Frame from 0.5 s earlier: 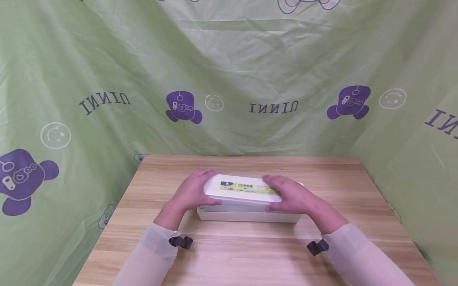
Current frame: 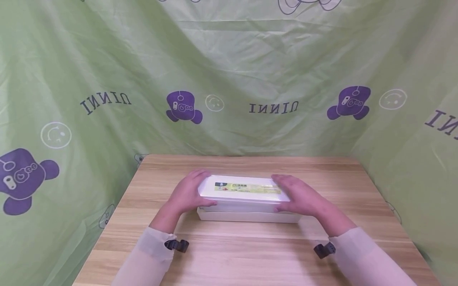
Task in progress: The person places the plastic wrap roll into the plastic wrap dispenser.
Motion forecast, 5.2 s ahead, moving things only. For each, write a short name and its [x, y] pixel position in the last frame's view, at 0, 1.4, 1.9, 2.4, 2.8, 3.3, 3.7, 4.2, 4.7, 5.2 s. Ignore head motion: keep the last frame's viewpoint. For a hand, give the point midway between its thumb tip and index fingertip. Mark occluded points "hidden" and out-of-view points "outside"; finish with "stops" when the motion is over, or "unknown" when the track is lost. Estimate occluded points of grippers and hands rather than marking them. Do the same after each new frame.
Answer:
white plastic wrap dispenser lid with yellow-green label: [244, 190] [248, 197] stops
left hand: [213, 189] [218, 200] [218, 201] [215, 204] stops
right hand: [274, 194] [280, 199] [280, 200] [279, 207] stops

